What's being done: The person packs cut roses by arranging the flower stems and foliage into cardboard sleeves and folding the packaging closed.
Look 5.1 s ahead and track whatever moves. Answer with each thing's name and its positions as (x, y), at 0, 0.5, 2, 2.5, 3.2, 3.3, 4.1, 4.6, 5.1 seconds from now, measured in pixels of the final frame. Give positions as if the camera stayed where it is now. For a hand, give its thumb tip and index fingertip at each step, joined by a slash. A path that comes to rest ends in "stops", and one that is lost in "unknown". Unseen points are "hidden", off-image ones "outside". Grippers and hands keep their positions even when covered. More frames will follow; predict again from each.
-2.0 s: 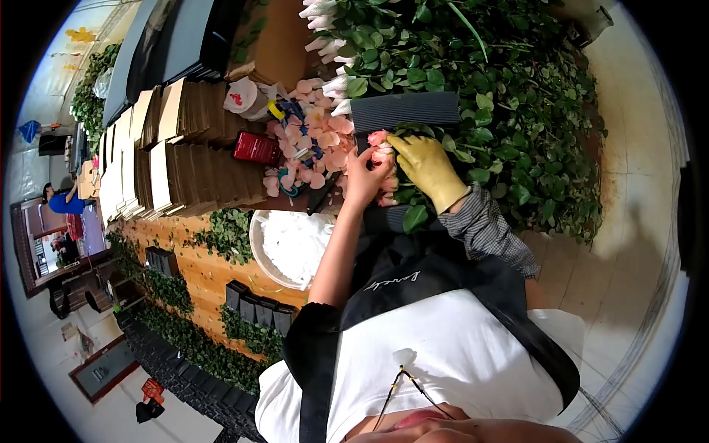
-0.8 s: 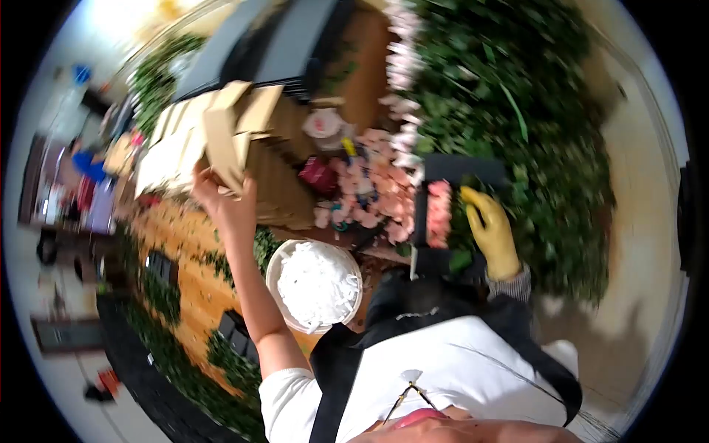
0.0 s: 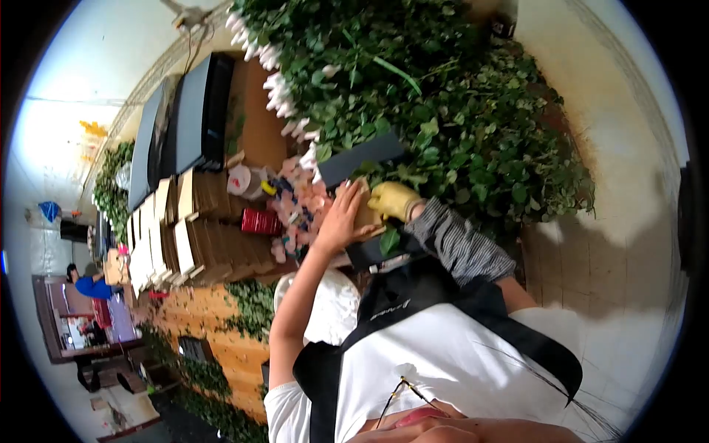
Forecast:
black corrugated wrapping sleeve: (360, 159) (361, 161) (378, 210) (378, 203) (360, 209) (358, 209) (359, 201) (351, 206) (353, 212)
black stapler: (321, 254) (321, 254) (321, 254) (321, 254) hidden hidden (344, 232) (343, 258) (347, 257)
left hand: (372, 224)/(362, 190) (372, 225)/(359, 193) (365, 228)/(360, 202) (365, 222)/(351, 206) (315, 247)/(306, 242) (322, 250)/(304, 240) (336, 254)/(314, 227) (343, 265)/(327, 251) (322, 267)/(325, 244)
right hand: (369, 205)/(371, 204) (407, 267)/(392, 258) (374, 186)/(373, 182) (409, 189)/(404, 160) (367, 210)/(353, 200) (366, 211)/(353, 200) (367, 207)/(353, 197) stops

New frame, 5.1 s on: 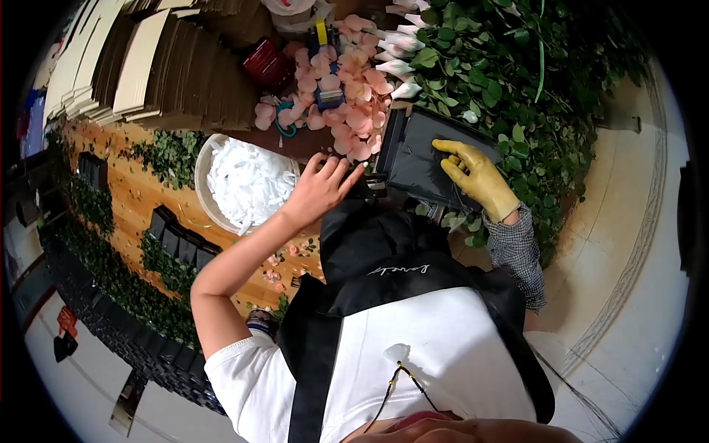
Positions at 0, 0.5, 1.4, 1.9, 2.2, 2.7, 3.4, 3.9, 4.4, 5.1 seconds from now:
black corrugated wrapping sleeve: (430, 161) (424, 152) (457, 158) (462, 170) (459, 163) (452, 165) (441, 157) stops
black stapler: (366, 186) (358, 179) (362, 127) (487, 218) (487, 200) (475, 198) (335, 171) (318, 148) stops
left hand: (336, 184)/(361, 162) (337, 168)/(356, 152) (371, 160)/(353, 129) (444, 186)/(464, 162) (444, 181)/(455, 168) (446, 172)/(455, 168) (335, 188)/(326, 155) (303, 166)/(294, 147) (295, 149)/(292, 134) (298, 117)/(303, 113)
right hand: (444, 164)/(438, 143) (444, 162)/(437, 142) (449, 205)/(443, 173) (484, 232)/(492, 232) (478, 222)/(476, 228) (466, 215)/(462, 215) (373, 198)/(363, 170) (326, 108)/(327, 120) (431, 147)/(430, 173) (337, 106)/(334, 125)

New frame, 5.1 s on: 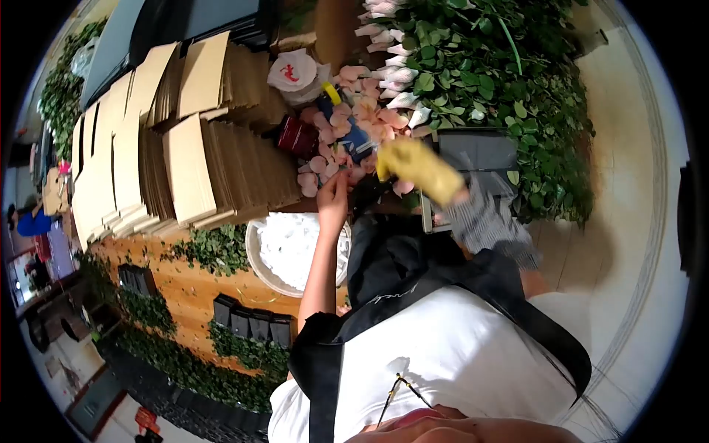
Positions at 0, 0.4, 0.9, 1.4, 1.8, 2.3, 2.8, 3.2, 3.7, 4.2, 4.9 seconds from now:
bunch of pink roses: hidden hidden hidden hidden hidden hidden hidden hidden (522, 141) (587, 203) (592, 206)
black corrugated wrapping sleeve: (476, 157) (476, 157) (476, 157) (476, 157) (476, 157) (476, 157) (476, 157) (462, 158) (553, 157) (598, 215) (601, 218)
left hand: (344, 175)/(344, 170) (393, 164)/(395, 174) (527, 143)/(520, 149) (545, 129)/(540, 122) (514, 179)/(530, 148) (527, 169)/(529, 166) (526, 179)/(528, 145) (442, 190)/(434, 192) (580, 272)/(600, 250) (589, 251)/(598, 178) (587, 251)/(595, 178)
right hand: (380, 156)/(383, 173) (387, 195)/(388, 196) (553, 199)/(545, 207) (563, 180)/(553, 190) (557, 180)/(549, 191) (561, 181)/(551, 184) (500, 193)/(494, 191) (495, 196)/(483, 200) (516, 211)/(505, 204) (533, 245)/(526, 236) (555, 241)/(550, 229)

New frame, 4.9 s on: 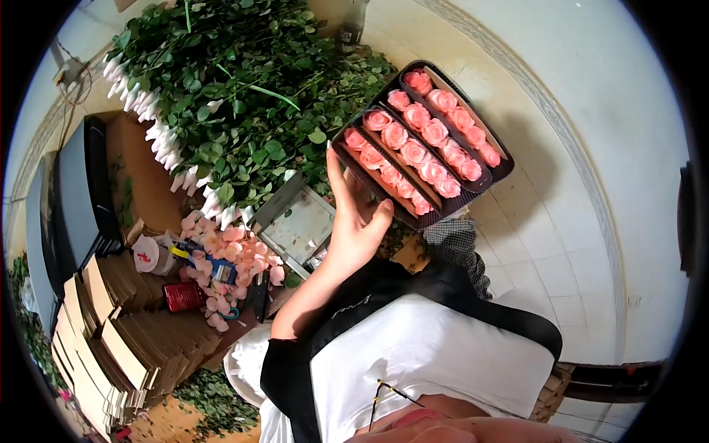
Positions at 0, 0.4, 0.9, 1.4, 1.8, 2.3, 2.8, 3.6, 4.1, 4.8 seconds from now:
bunch of pink roses: (419, 144) (488, 80) (318, 105) outside outside outside outside hidden hidden hidden
black corrugated wrapping sleeve: (424, 146) (398, 171) (353, 214) (323, 373) (373, 416) (383, 440) outside hidden hidden hidden
left hand: (389, 202)/(327, 146) (325, 239)/(271, 192) (377, 290)/(299, 265) (405, 401)/(365, 419) (405, 433)/(396, 416) outside (388, 401)/(388, 396) (320, 356)/(321, 353) (291, 277)/(270, 273) (264, 254)/(240, 237)
right hand: (419, 203)/(413, 198) (392, 173)/(386, 167) (299, 235)/(289, 231) (353, 384)/(344, 378) outside outside (362, 379)/(357, 373) (395, 263)/(389, 259) (348, 205)/(338, 189) (315, 210)/(303, 199)

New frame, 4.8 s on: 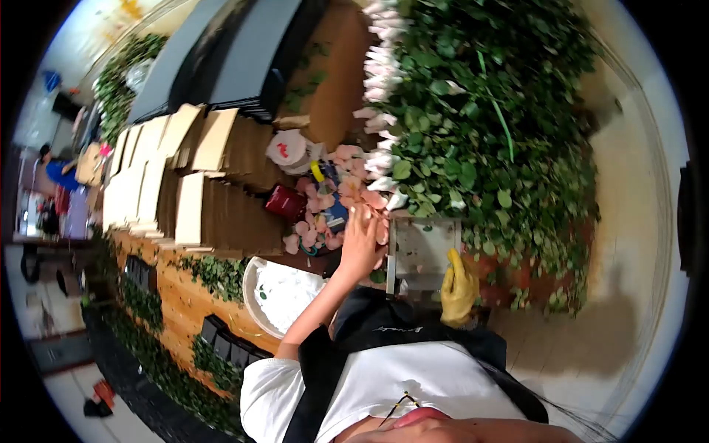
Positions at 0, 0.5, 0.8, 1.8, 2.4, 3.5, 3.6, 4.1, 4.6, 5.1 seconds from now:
black corrugated wrapping sleeve: hidden (179, 45) (188, 37) (353, 12) (377, 237) (433, 251) (431, 253) (429, 254) (430, 251) (446, 255)
left hand: (383, 245)/(379, 216) (153, 107)/(156, 88) (146, 108)/(152, 96) (409, 152)/(433, 137) (266, 100)/(265, 73) (413, 253)/(424, 239) (417, 250)/(429, 236) (424, 270)/(429, 238) (423, 265)/(432, 241) unknown
right hand: (453, 266)/(455, 250) (447, 271)/(449, 253) (455, 270)/(459, 253) (471, 119)/(475, 63) (496, 349)/(492, 348) (425, 266)/(422, 253) (431, 264)/(431, 248) (437, 225)/(431, 195) (469, 263)/(467, 261) (492, 265)/(494, 244)

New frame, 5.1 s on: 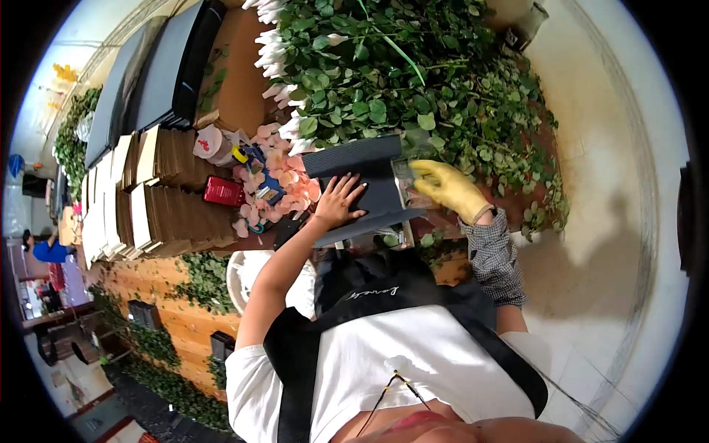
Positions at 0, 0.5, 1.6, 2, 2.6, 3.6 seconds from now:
black corrugated wrapping sleeve: (366, 188) (360, 194) (363, 189) (356, 190) (364, 193) (370, 205)
brown cardboard divider: (140, 214) (140, 214) (140, 214) (140, 214) (140, 208) (346, 199)
right hand: (415, 183)/(414, 163) (343, 230)/(326, 204) (383, 207)/(364, 173) (383, 208)/(364, 174) (380, 206)/(361, 173) (377, 200)/(365, 177)

